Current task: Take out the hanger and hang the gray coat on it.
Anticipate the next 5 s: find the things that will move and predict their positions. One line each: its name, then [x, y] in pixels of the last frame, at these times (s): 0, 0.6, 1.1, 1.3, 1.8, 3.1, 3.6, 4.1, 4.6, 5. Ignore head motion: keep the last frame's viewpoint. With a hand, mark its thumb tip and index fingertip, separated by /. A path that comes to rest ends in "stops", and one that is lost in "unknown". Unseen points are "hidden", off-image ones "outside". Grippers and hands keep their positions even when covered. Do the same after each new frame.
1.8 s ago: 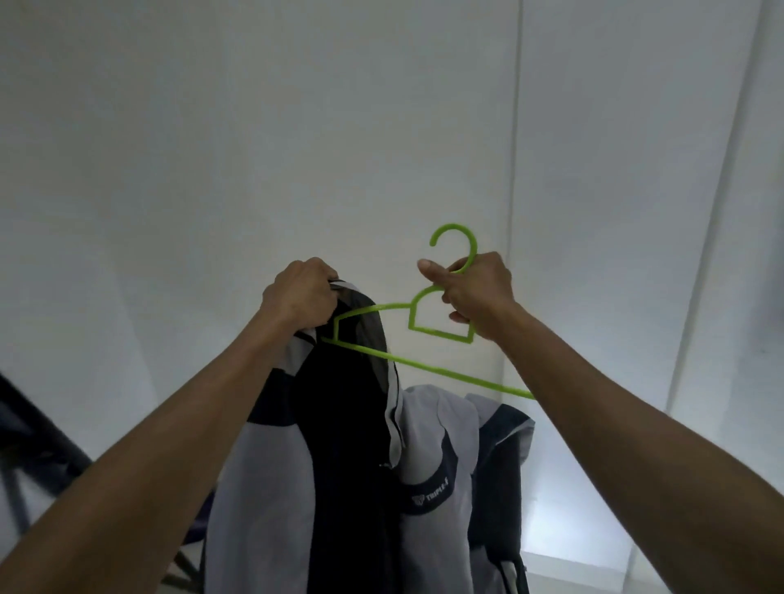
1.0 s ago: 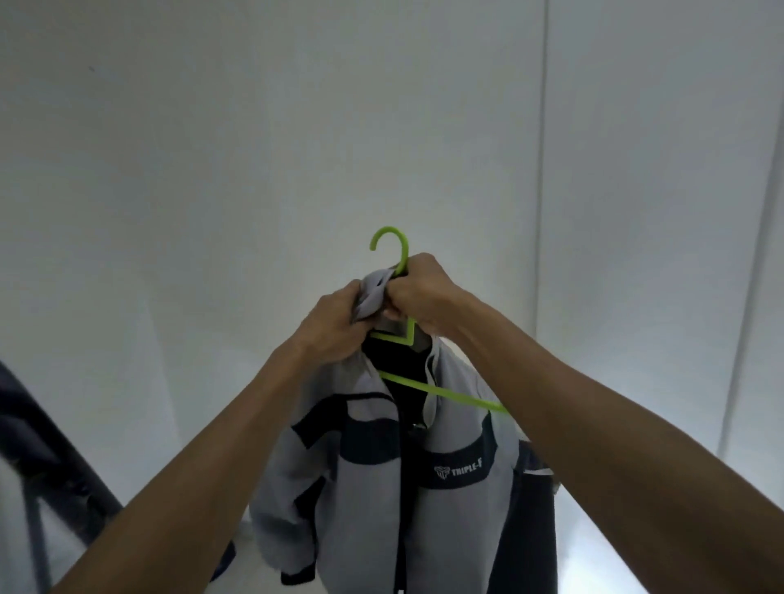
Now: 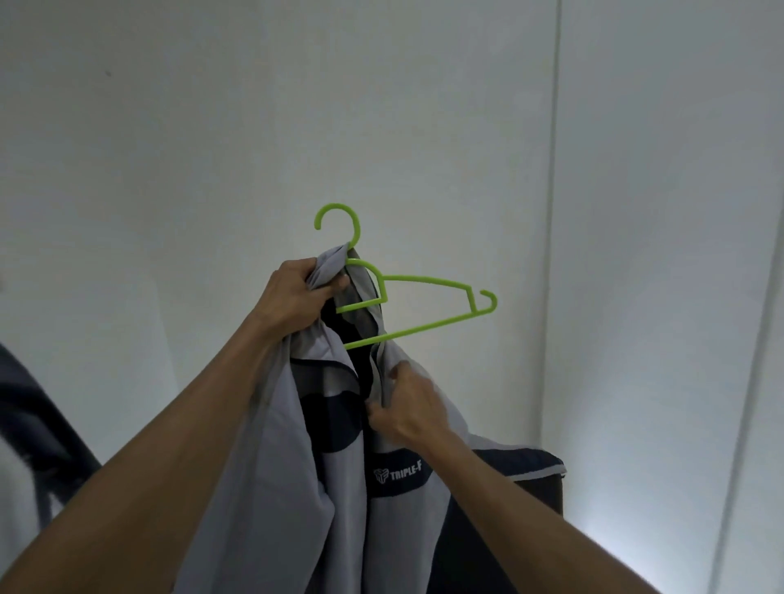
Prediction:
green plastic hanger: [364, 303] [361, 299] [303, 360] [301, 354] [297, 320] [373, 329] [414, 342] [407, 346] [427, 344] [461, 313]
gray and navy coat: [343, 459] [344, 460] [342, 476] [347, 471] [332, 448] [388, 451] [422, 452] [424, 457] [432, 463] [458, 445]
left hand: [344, 277]/[337, 278] [342, 275]/[341, 280] [284, 342]/[292, 335] [283, 335]/[290, 328] [284, 306]/[276, 302] [347, 297]/[339, 315] [363, 291]/[361, 304] [376, 301]/[375, 310] [414, 309]/[404, 307] [343, 343]/[341, 362]
right hand: [370, 395]/[391, 381] [396, 383]/[402, 372] [438, 309]/[446, 330] [463, 367]/[453, 350] [434, 271]/[435, 285] [405, 287]/[423, 301] [422, 237]/[418, 259] [403, 244]/[400, 265] [436, 243]/[430, 261] [473, 207]/[461, 225]

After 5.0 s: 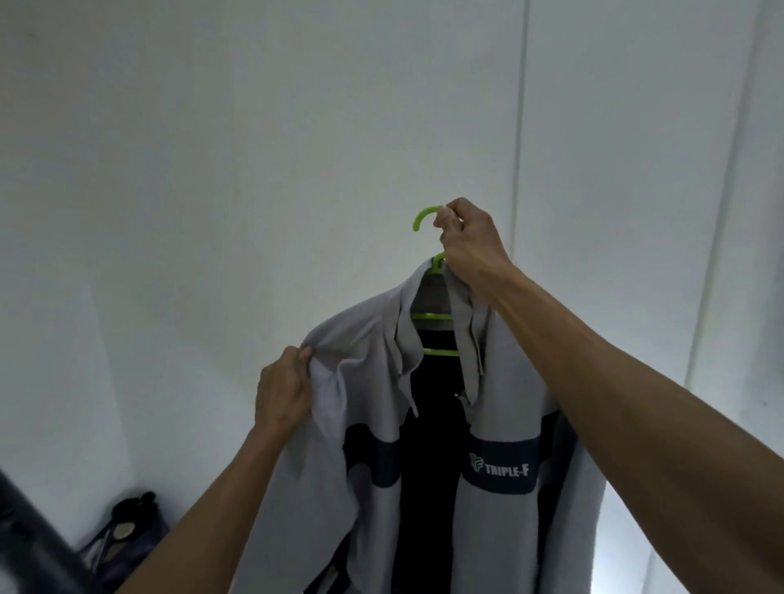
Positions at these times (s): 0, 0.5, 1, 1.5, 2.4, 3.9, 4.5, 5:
green plastic hanger: [432, 316] [436, 330] [419, 332] [447, 343] [428, 345] [405, 318] [412, 349] [416, 360]
gray and navy coat: [429, 453] [408, 454] [420, 464] [423, 471] [418, 474] [400, 446] [432, 464] [430, 463]
left hand: [307, 348]/[304, 368] [268, 310]/[284, 352] [384, 312]/[370, 325] [344, 312]/[346, 353] [382, 314]/[358, 347] [363, 276]/[346, 313] [398, 312]/[408, 314] [425, 277]/[415, 301]
right hand: [447, 207]/[434, 225] [459, 222]/[450, 240] [424, 219]/[415, 240] [460, 240]/[450, 257] [431, 240]/[419, 256] [406, 241]/[430, 230] [410, 239]/[404, 257] [416, 251]/[408, 268]

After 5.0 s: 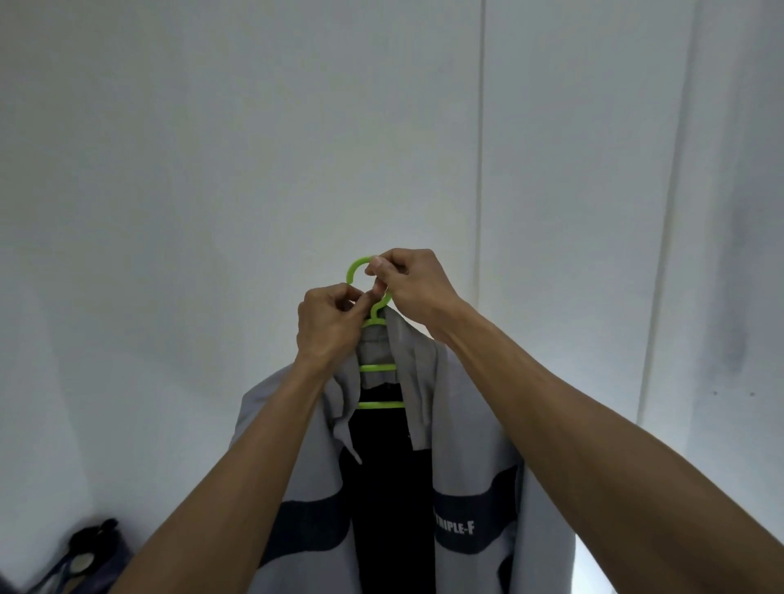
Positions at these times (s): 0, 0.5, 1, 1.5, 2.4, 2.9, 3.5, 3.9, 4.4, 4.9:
green plastic hanger: [377, 366] [388, 339] [364, 332] [386, 346] [769, 352] outside outside outside outside outside
gray and navy coat: [392, 472] [390, 465] [369, 469] [374, 481] [744, 497] outside outside outside outside outside
left hand: [383, 282]/[375, 306] [354, 307]/[329, 341] [322, 321]/[296, 346] [328, 338]/[309, 356] [723, 325]/[710, 343] outside outside outside outside outside
right hand: [374, 256]/[367, 273] [391, 231]/[380, 245] [432, 324]/[441, 329] [447, 345]/[456, 352] outside outside outside outside outside outside

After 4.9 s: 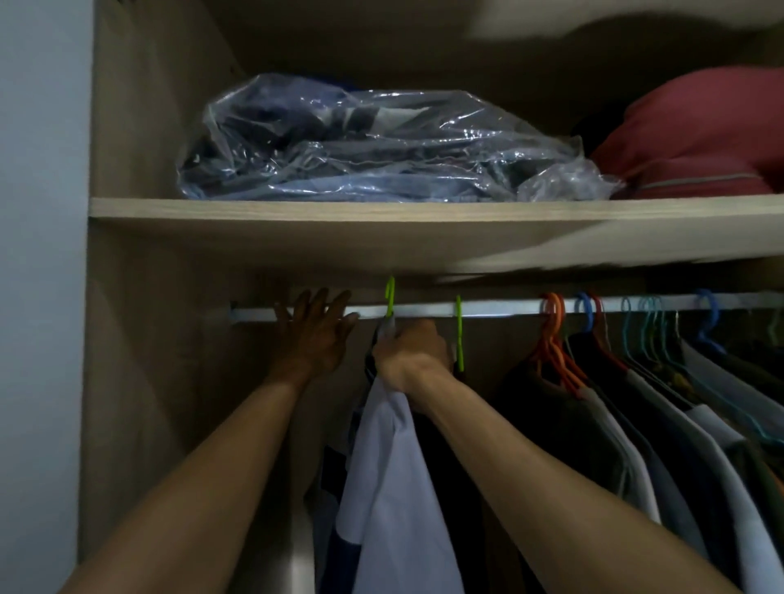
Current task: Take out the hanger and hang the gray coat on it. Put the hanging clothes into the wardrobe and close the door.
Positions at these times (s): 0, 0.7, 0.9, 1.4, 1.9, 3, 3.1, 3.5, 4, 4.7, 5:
green plastic hanger: [390, 306] [395, 324] [396, 323] [380, 322] [380, 322] [380, 322] [380, 322] hidden hidden hidden hidden
gray and navy coat: [386, 490] [397, 505] [400, 511] outside outside outside outside hidden hidden hidden hidden
left hand: [349, 316]/[347, 290] [347, 308]/[347, 289] [348, 309]/[349, 290] [348, 334]/[347, 300] [336, 521]/[306, 456] unknown
right hand: [381, 331]/[392, 338] [378, 360]/[395, 359] [377, 364]/[396, 367] [402, 376]/[412, 386] [450, 452]/[433, 439] unknown

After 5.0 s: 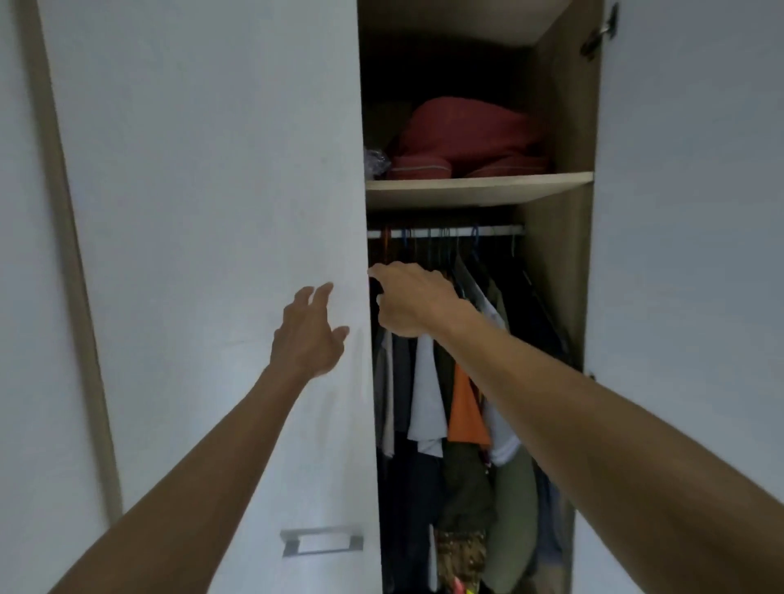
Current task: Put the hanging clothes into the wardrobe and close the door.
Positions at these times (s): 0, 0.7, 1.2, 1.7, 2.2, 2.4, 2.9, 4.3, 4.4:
mirrored wardrobe door: [692, 294] [692, 294] [692, 296] [530, 303] [489, 289] [491, 289] [492, 298] [536, 302] [536, 302]
white wardrobe door: hidden hidden [692, 277] [692, 277] [692, 277] [692, 277] [692, 277] [707, 324] [726, 327]
left hand: [346, 324]/[325, 281] outside outside [661, 267]/[613, 182] [459, 274]/[414, 206] [440, 262]/[413, 214] [423, 261]/[402, 223] [695, 323]/[679, 324] [739, 335]/[726, 333]
right hand: [386, 303]/[371, 269] outside outside [670, 231]/[663, 166] [493, 255]/[490, 206] [477, 249]/[481, 202] [460, 246]/[472, 205] [681, 261]/[678, 252] [713, 251]/[708, 243]

